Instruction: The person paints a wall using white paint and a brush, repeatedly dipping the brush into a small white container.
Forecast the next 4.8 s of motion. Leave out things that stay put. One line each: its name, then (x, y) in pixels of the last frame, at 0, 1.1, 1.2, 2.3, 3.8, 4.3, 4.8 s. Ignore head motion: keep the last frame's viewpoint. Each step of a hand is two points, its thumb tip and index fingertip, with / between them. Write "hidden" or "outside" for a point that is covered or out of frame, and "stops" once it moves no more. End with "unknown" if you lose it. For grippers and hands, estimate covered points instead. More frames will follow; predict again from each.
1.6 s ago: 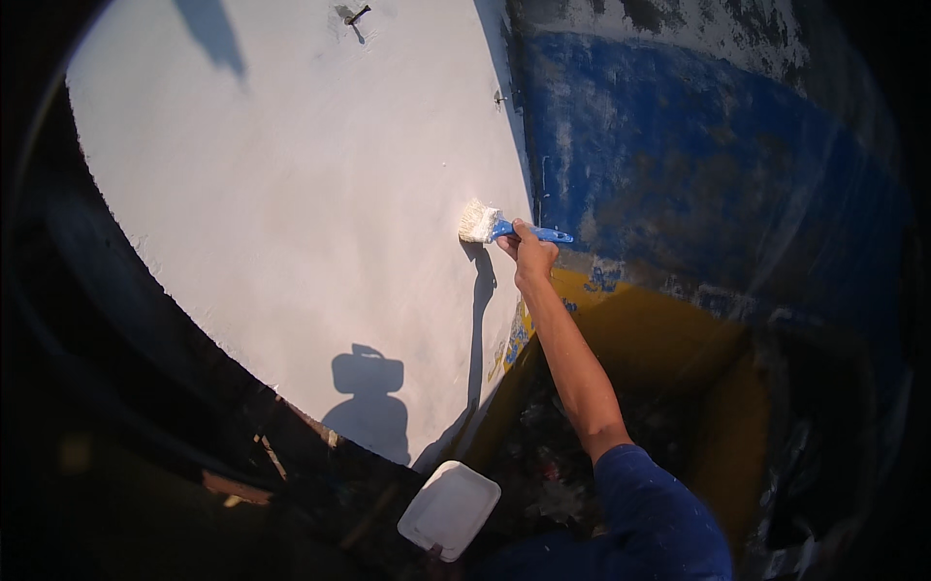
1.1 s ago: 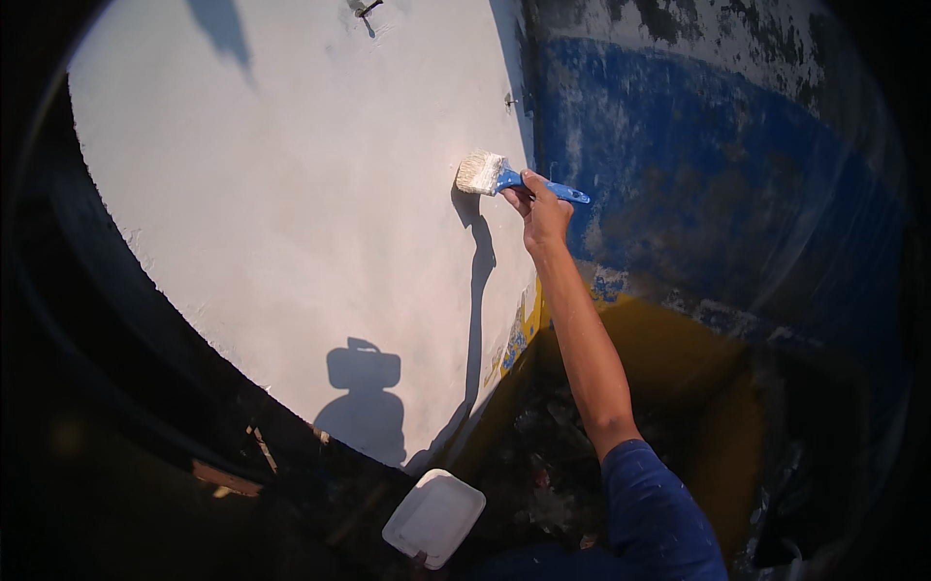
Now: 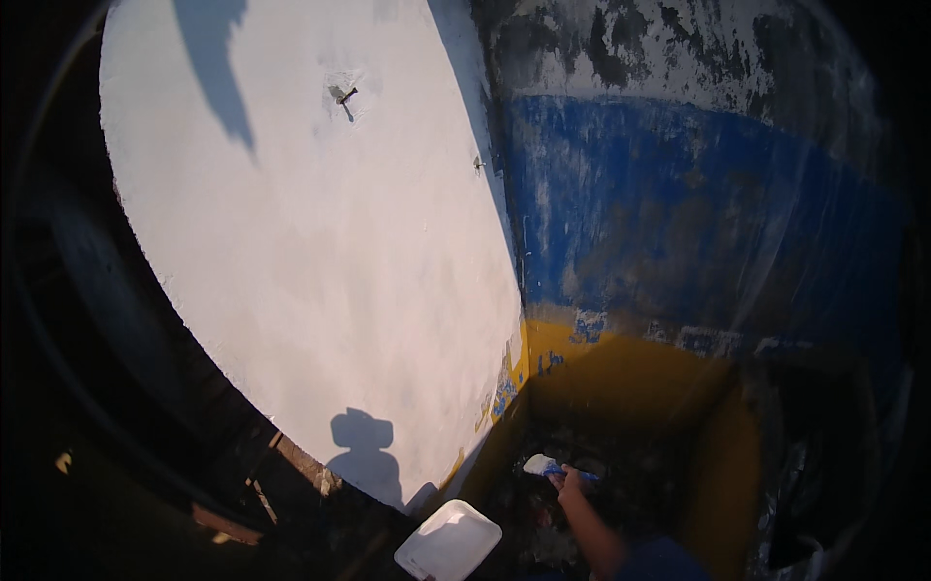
blue-handled paintbrush: (557, 469) outside outside hidden hidden hidden hidden
small white rectangular paint tray: (448, 542) (510, 562) (514, 568) outside hidden hidden hidden
left hand: (428, 576)/(435, 566) (469, 569)/(489, 559) (473, 571)/(493, 561) outside unknown
right hand: (559, 466)/(561, 469) outside outside unknown

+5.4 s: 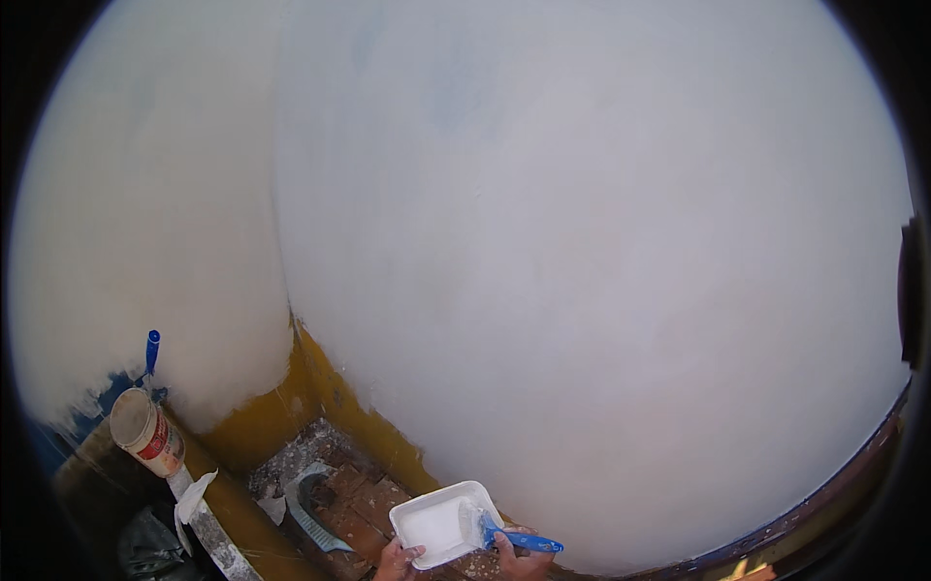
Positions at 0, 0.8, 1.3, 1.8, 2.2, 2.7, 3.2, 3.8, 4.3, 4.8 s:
blue-handled paintbrush: (498, 533) (526, 531) (539, 536) (560, 517) (618, 477) (557, 522) (747, 503) (782, 468) (846, 309) (570, 267)
small white rectangular paint tray: (445, 524) (453, 529) (465, 531) (480, 532) (484, 530) (462, 532) (469, 540) (483, 557) (429, 553) (385, 483)
left hand: (419, 547)/(418, 528) (425, 551)/(429, 542) (435, 554)/(439, 543) (446, 552)/(452, 541) (453, 551)/(457, 531) (434, 553)/(436, 533) (436, 558)/(442, 547) outside/(453, 570) outside/(407, 573) (358, 512)/(366, 494)
right hand: (500, 532)/(498, 532) (537, 529)/(534, 526) (546, 534)/(547, 531) (565, 522)/(571, 515) (635, 477)/(630, 471) (578, 522)/(565, 517) (743, 516)/(754, 512) (804, 480)/(797, 464) (849, 328)/(861, 310) (592, 289)/(595, 277)

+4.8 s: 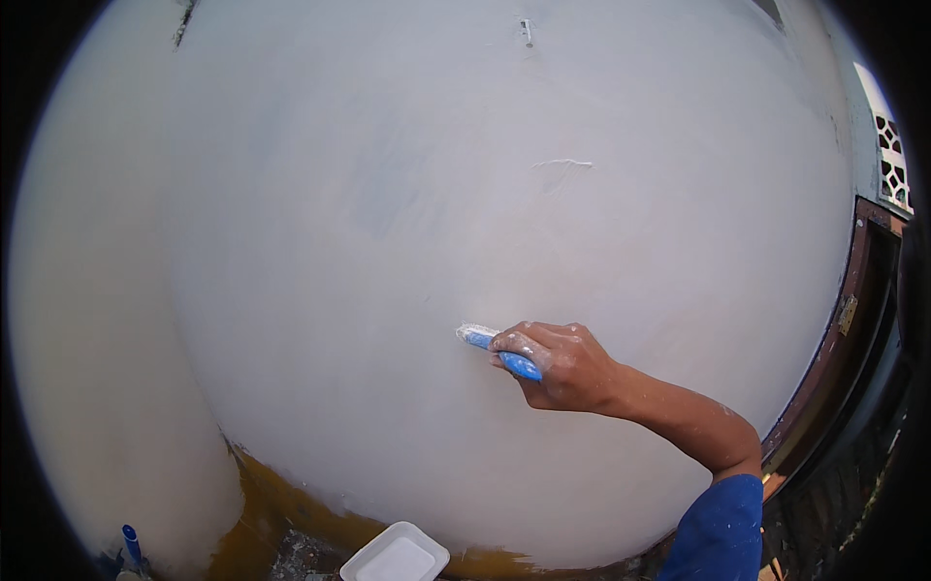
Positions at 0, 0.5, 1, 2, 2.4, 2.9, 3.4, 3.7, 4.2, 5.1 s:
blue-handled paintbrush: (487, 341) (501, 326) (521, 248) (343, 332) (343, 374) (336, 481) (327, 483) (360, 460) (362, 354) (398, 227)
small white rectangular paint tray: (394, 559) (354, 538) (322, 536) (296, 550) (298, 543) (318, 529) (313, 514) (309, 495) (314, 492) (290, 506)
left hand: outside/(383, 576) (328, 571)/(332, 555) (292, 561)/(298, 550) (271, 571)/(277, 557) (275, 567)/(279, 552) (290, 552)/(297, 535) (290, 538)/(296, 523) (286, 516)/(293, 504) (280, 507)/(296, 499) (259, 521)/(270, 514)
right hand: (507, 351)/(508, 342) (511, 348)/(505, 339) (528, 273)/(516, 258) (362, 351)/(347, 337) (349, 390)/(342, 384) (337, 482)/(339, 476) (334, 489)/(338, 482) (370, 449)/(371, 450) (375, 345)/(386, 341) (398, 246)/(388, 235)

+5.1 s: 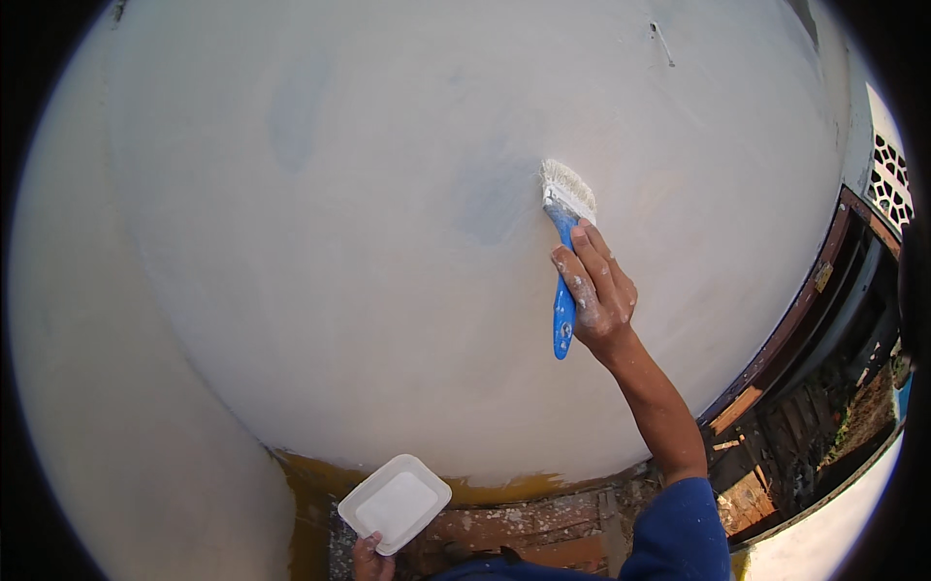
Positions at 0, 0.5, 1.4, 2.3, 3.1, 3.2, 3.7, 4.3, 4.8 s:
blue-handled paintbrush: (569, 237) (591, 184) (455, 414) (545, 334) (407, 492) (408, 493) (466, 449) (627, 174) (402, 323)
small white rectangular paint tray: (394, 504) (382, 513) (393, 505) (381, 509) (409, 493) stops
left hand: (377, 535)/(374, 519) (369, 543)/(365, 528) (380, 536)/(377, 521) (368, 539)/(364, 524) (395, 527)/(388, 506) (396, 527)/(390, 507) (390, 521)/(384, 502) stops
right hand: (565, 255)/(564, 248) (582, 207)/(585, 196) (467, 430)/(457, 424) (541, 358)/(551, 352) (414, 502)/(413, 495) (416, 503)/(413, 495) (482, 439)/(477, 444) (638, 192)/(657, 168) (418, 350)/(407, 335)

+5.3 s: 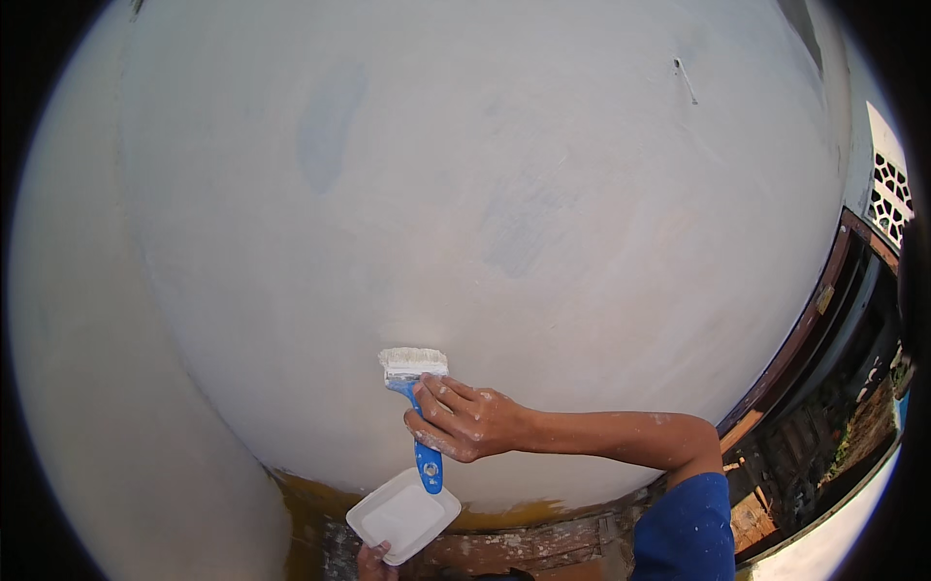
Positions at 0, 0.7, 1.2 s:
blue-handled paintbrush: (416, 398) (460, 313) (408, 467)
right hand: (421, 426)/(419, 413) (461, 341)/(459, 329) (426, 491)/(414, 474)

